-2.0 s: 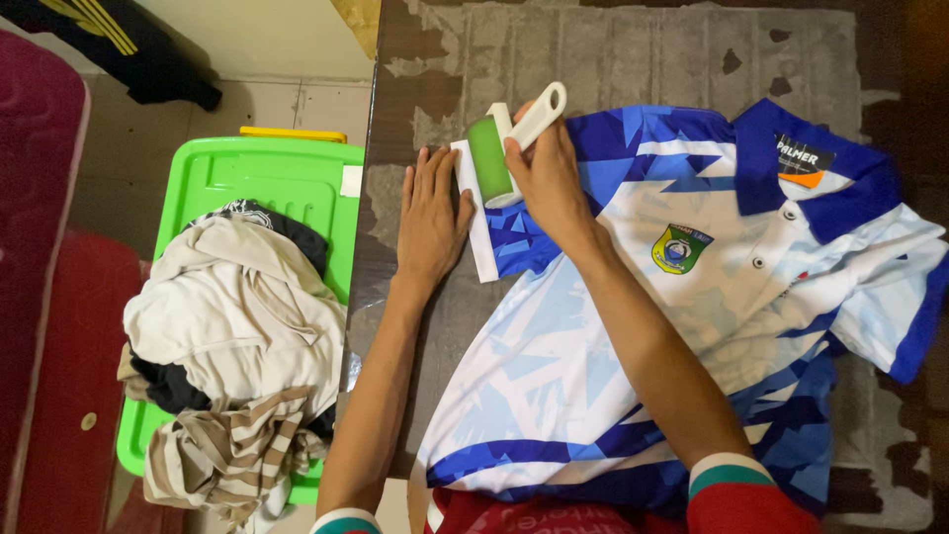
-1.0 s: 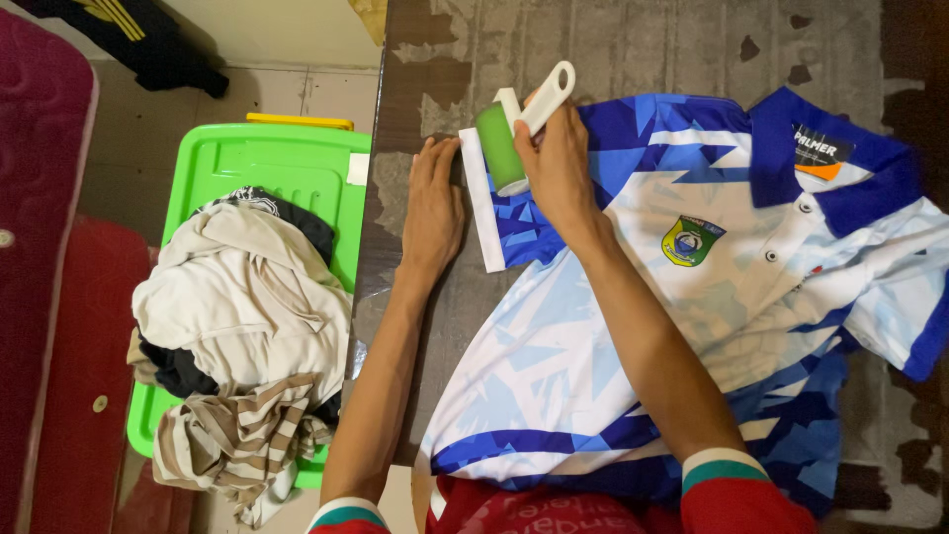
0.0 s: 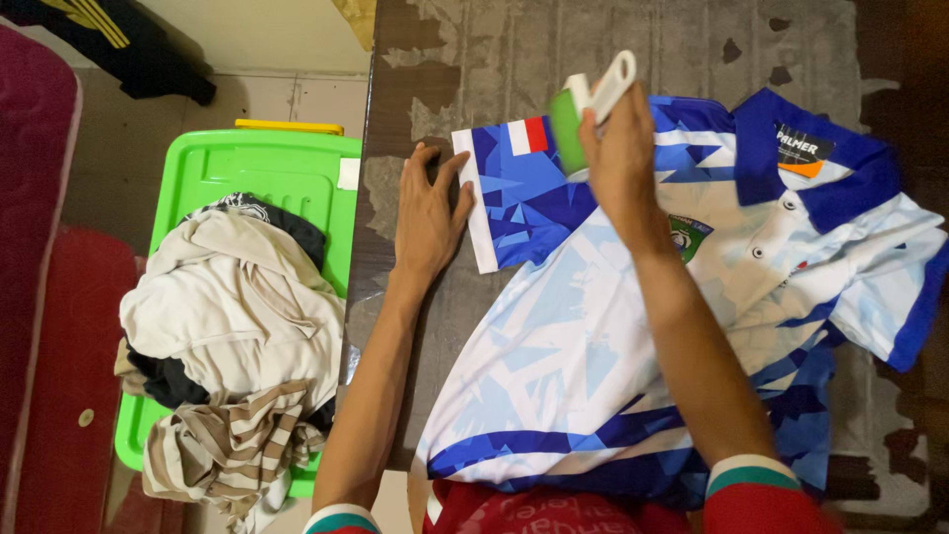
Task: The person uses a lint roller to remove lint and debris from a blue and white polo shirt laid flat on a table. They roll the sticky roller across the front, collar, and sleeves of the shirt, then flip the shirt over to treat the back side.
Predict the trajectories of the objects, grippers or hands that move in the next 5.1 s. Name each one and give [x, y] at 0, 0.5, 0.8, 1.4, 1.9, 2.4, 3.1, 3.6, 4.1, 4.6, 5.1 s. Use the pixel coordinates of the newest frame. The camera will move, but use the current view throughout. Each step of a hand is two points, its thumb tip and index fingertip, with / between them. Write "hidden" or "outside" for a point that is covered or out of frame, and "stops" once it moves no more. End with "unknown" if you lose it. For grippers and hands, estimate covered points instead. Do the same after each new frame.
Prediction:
green lint roller with white handle: [583, 119] [579, 154] [521, 194] [515, 173] [629, 144] [579, 149] [492, 151] [496, 145] [535, 133] [667, 105] [570, 123]
left hand: [470, 188]/[462, 154] [469, 188]/[461, 158] [462, 186]/[460, 160] [462, 188]/[458, 160] [474, 193]/[458, 161] [468, 190]/[454, 160] [426, 190]/[430, 146] [421, 188]/[419, 140] [462, 188]/[448, 148] [474, 195]/[467, 166] [458, 190]/[452, 158]
right hand: [587, 111]/[604, 85] [583, 148]/[598, 126] [527, 191]/[538, 173] [522, 168]/[538, 152] [634, 137]/[653, 121] [583, 142]/[598, 125] [493, 144]/[511, 122] [502, 136]/[517, 115] [540, 124]/[556, 103] [669, 102]/[688, 81] [575, 113]/[594, 92]

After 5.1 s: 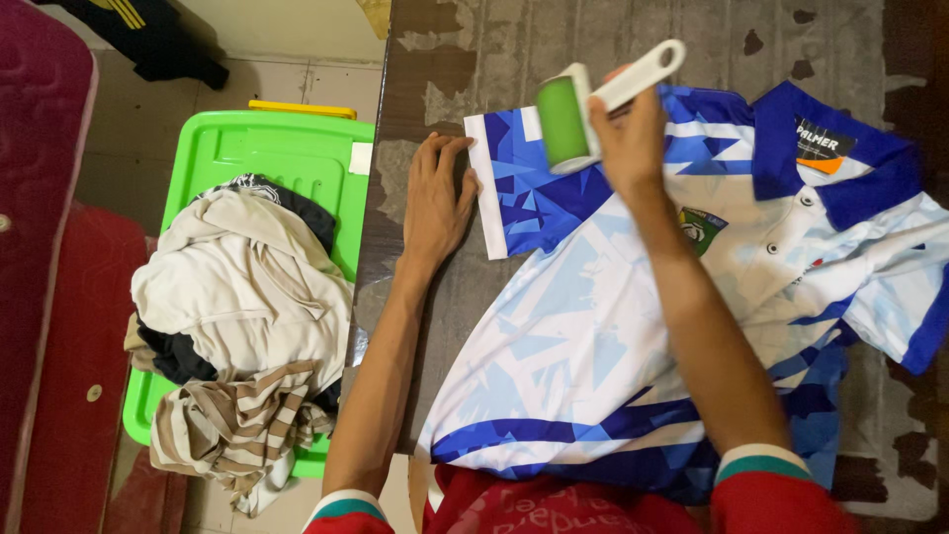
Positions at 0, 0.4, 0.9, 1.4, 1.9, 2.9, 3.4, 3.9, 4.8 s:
green lint roller with white handle: [587, 111] [509, 131] [491, 135] [577, 108] [636, 126] [582, 168] [542, 195] [521, 209] [627, 148]
left hand: [472, 175]/[467, 142] [454, 167]/[445, 130] [445, 168]/[441, 128] [480, 185]/[479, 159] [482, 187]/[478, 158] [461, 183]/[471, 154] [458, 185]/[471, 153] [445, 187]/[466, 148] [462, 189]/[482, 160]
right hand: [593, 101]/[614, 80] [512, 123]/[529, 102] [494, 125]/[512, 102] [580, 97]/[598, 73] [635, 123]/[644, 106] [583, 164]/[593, 141] [546, 187]/[559, 165] [527, 201]/[541, 189] [628, 141]/[645, 134]

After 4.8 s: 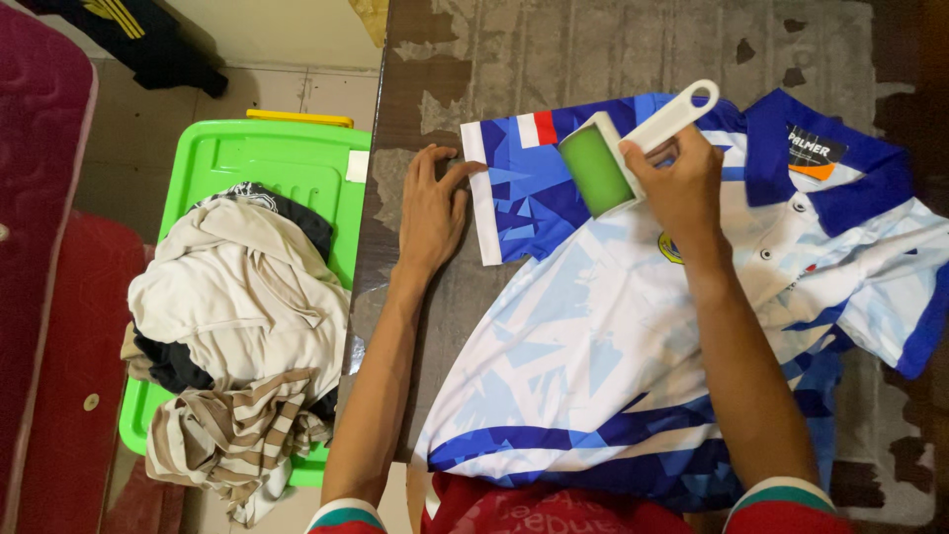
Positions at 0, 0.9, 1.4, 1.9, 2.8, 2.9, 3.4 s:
green lint roller with white handle: [621, 154] [684, 139] [695, 148] [719, 147] outside outside [776, 28]
left hand: [458, 196]/[478, 167] [468, 190]/[483, 161] [677, 214]/[667, 134] [688, 207]/[686, 110] [707, 138]/[715, 95] [706, 135]/[717, 94] [696, 133]/[703, 108]
right hand: [622, 148]/[639, 141] [748, 116]/[740, 122] [742, 131]/[743, 123] [743, 164]/[739, 127] [795, 57]/[806, 9] [813, 36]/outside [795, 45]/[808, 7]

